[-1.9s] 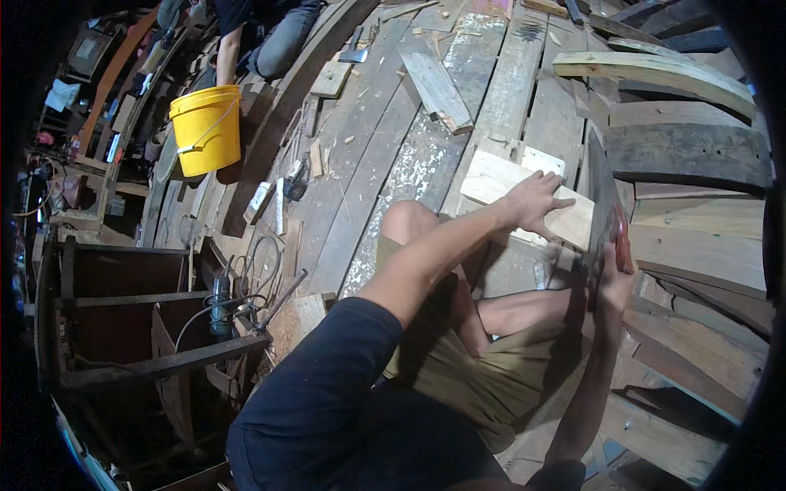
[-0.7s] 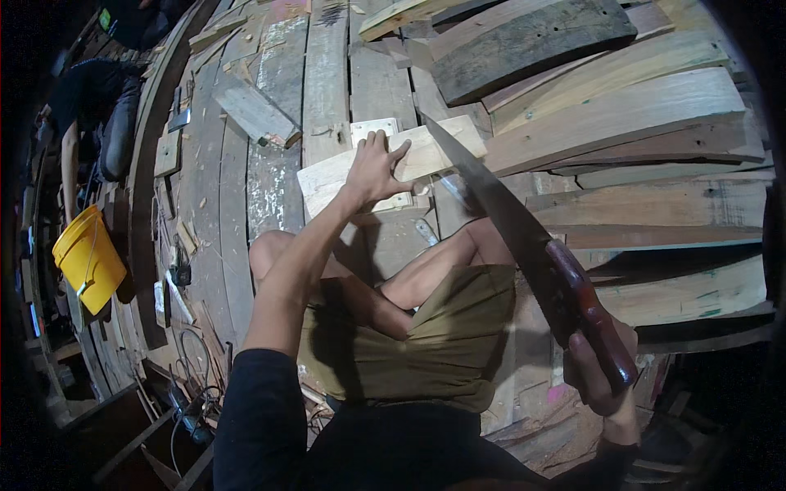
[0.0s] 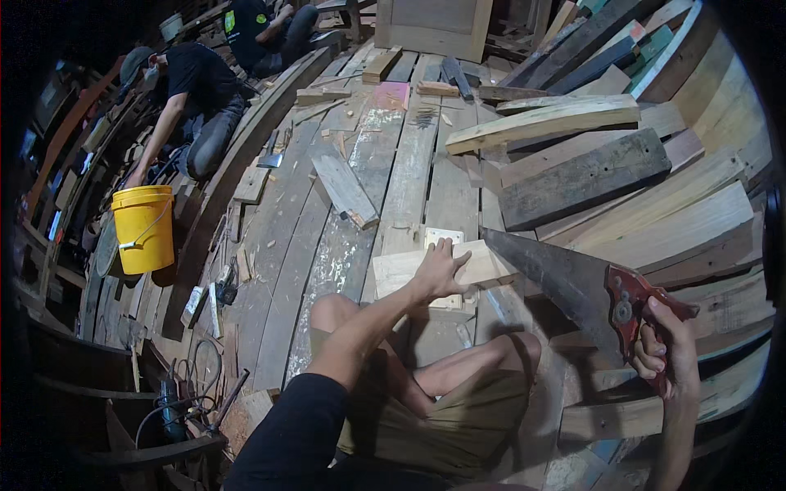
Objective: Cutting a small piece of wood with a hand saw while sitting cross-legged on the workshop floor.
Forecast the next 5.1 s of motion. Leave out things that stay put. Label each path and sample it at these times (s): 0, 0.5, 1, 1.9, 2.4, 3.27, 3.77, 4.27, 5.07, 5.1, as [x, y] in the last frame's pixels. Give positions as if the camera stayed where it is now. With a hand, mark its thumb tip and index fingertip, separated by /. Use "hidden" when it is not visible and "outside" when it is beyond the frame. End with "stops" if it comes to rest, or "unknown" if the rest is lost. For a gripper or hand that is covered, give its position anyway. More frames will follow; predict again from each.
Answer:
hand saw with red handle: [589, 295] [518, 264] [512, 269] [518, 308] [547, 367] [547, 332] [545, 342] [540, 340] [536, 358] [540, 353]
left hand: [467, 288]/[468, 251] [467, 290]/[472, 252] [466, 297]/[477, 256] [474, 293]/[478, 252] [475, 293]/[479, 254] [461, 290]/[467, 253] [463, 276]/[444, 233] [460, 273]/[444, 242] [435, 259]/[447, 248] [435, 258]/[447, 247]
right hand: [653, 299]/[653, 323] [532, 280]/[533, 280] [526, 294]/[521, 296] [532, 364]/[540, 345] [573, 442]/[581, 418] [586, 400]/[584, 397] [569, 409]/[573, 410] [549, 426]/[553, 420] [537, 432]/[537, 432] [544, 427]/[544, 426]

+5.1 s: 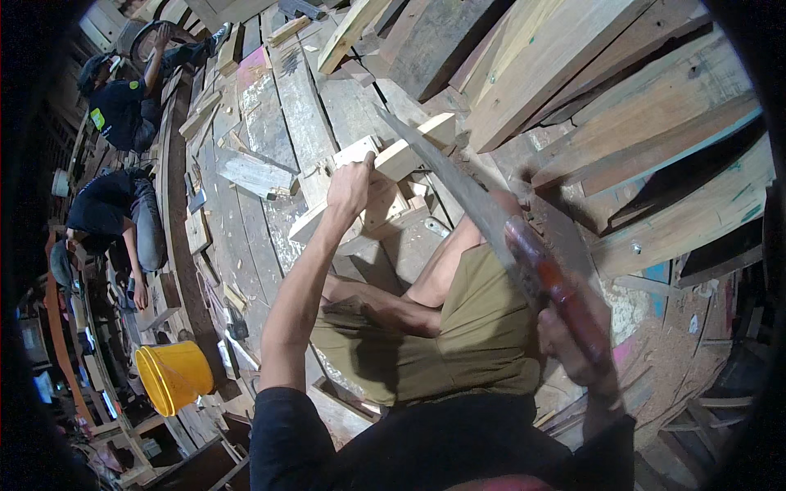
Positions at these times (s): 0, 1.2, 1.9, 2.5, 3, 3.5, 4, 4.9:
hand saw with red handle: [494, 223] [478, 214] [462, 207] [482, 219] [439, 161] [468, 223] [475, 231] [496, 199]
short pale wooden plank: [375, 173] [375, 173] [375, 174] [377, 164] [396, 183] [367, 185] [364, 188] [356, 191]
left hand: [362, 177]/[368, 160] [372, 173]/[376, 153] [371, 177]/[377, 154] [370, 158]/[374, 145] [407, 182]/[410, 169] [360, 189]/[366, 172] stops
right hand: [544, 314]/[549, 309] [533, 289]/[528, 286] [508, 282]/[508, 290] [530, 325]/[528, 319] [460, 182]/[460, 175] [518, 317]/[520, 316] [524, 342]/[521, 327] [552, 321]/[545, 315]

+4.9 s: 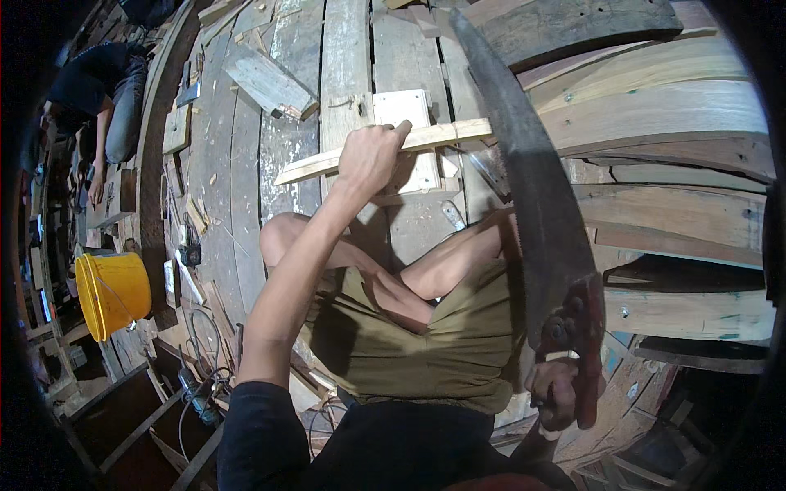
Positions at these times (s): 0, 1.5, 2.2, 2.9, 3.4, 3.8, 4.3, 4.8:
hand saw with red handle: [550, 227] [537, 241] [527, 256] [525, 257] [506, 212] [527, 226] [551, 200] [547, 253]
short pale wooden plank: [386, 145] [397, 142] [399, 127] [410, 129] [407, 129] [408, 128] [401, 127] [409, 123]
left hand: [387, 147]/[401, 129] [392, 146]/[397, 130] [408, 128]/[408, 108] [422, 133]/[429, 105] [413, 127]/[422, 111] [411, 116]/[415, 107] stops
right hand: [562, 368]/[554, 357] [568, 342]/[567, 333] [539, 368]/[537, 360] [530, 353]/[531, 356] [509, 285]/[510, 294] [540, 316]/[545, 330] [584, 271]/[572, 266] [557, 350]/[560, 354]

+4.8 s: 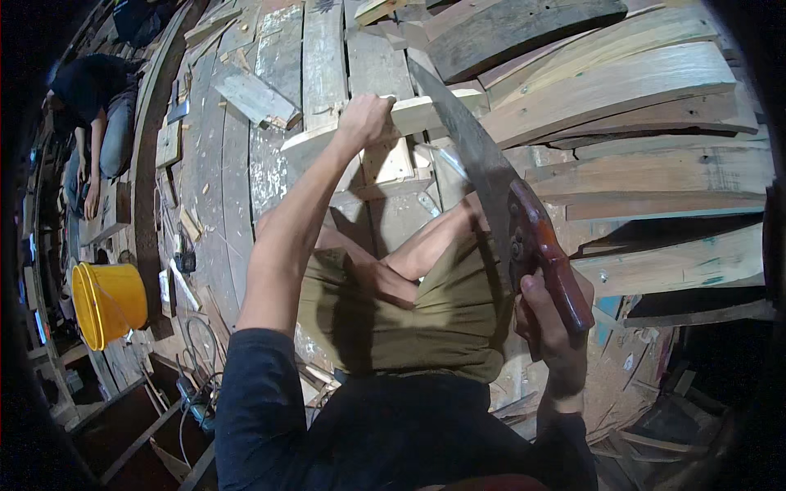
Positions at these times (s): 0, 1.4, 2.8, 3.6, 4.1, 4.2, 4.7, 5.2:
hand saw with red handle: [501, 196] [508, 157] [491, 170] [494, 181] [466, 211] [469, 202] [480, 190] [489, 182]
short pale wooden plank: [383, 124] [385, 130] [396, 143] [384, 130] [369, 124] [382, 128] stops
left hand: [389, 117]/[387, 109] [388, 118]/[388, 112] [411, 144]/[420, 133] [381, 131]/[385, 122] [381, 122]/[370, 110] [394, 133]/[386, 115] [386, 119]/[392, 111] [385, 121]/[387, 115]
right hand: [527, 278]/[531, 286] [541, 218]/[546, 224] [514, 212]/[511, 202] [516, 258]/[516, 262] [482, 319]/[487, 311] [483, 307]/[488, 302] [495, 278]/[493, 264] [512, 256]/[509, 257]

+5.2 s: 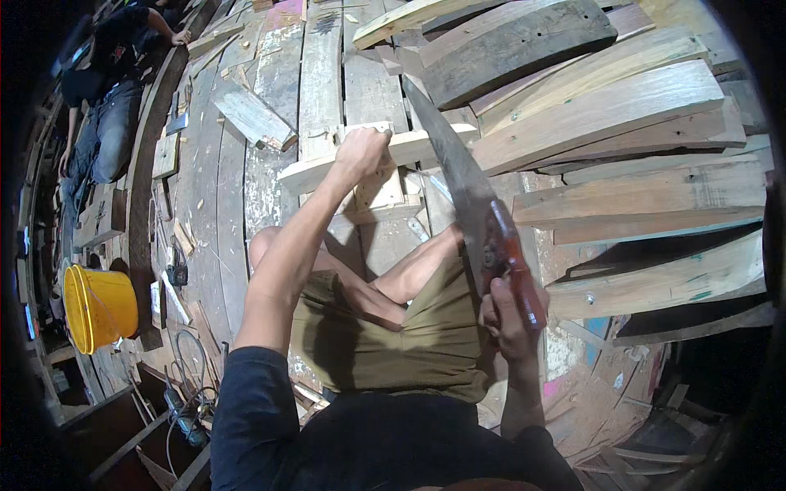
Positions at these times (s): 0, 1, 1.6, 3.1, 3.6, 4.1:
hand saw with red handle: [476, 209] [481, 199] [484, 227] [479, 227] [499, 206] [491, 235]
left hand: [379, 147]/[381, 141] [389, 163]/[394, 151] [384, 145]/[387, 140] [383, 150]/[393, 139] [385, 157]/[388, 149] [386, 150]/[382, 141]
right hand: [497, 280]/[495, 281] [498, 259]/[499, 262] [498, 313]/[496, 308] [491, 310]/[489, 309] [527, 265]/[523, 257] [507, 320]/[508, 294]

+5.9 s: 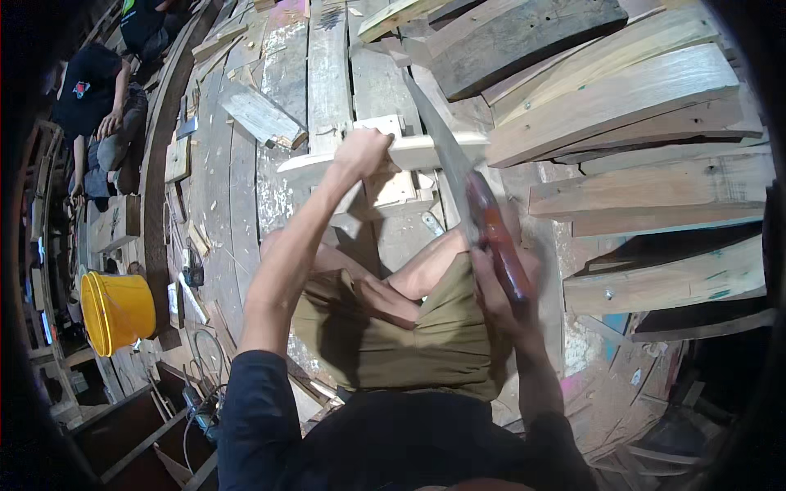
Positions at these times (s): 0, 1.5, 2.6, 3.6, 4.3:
hand saw with red handle: [467, 184] [467, 197] [492, 211] [490, 223] [484, 148]
short pale wooden plank: [382, 155] [384, 145] [378, 143] [383, 138] [393, 159]
left hand: [389, 157]/[380, 146] [383, 142]/[387, 133] [379, 137]/[378, 131] [385, 151]/[380, 129] [394, 155]/[407, 144]
right hand: [476, 254]/[481, 264] [472, 275]/[471, 276] [514, 294]/[516, 298] [497, 311]/[505, 303] [478, 201]/[487, 206]

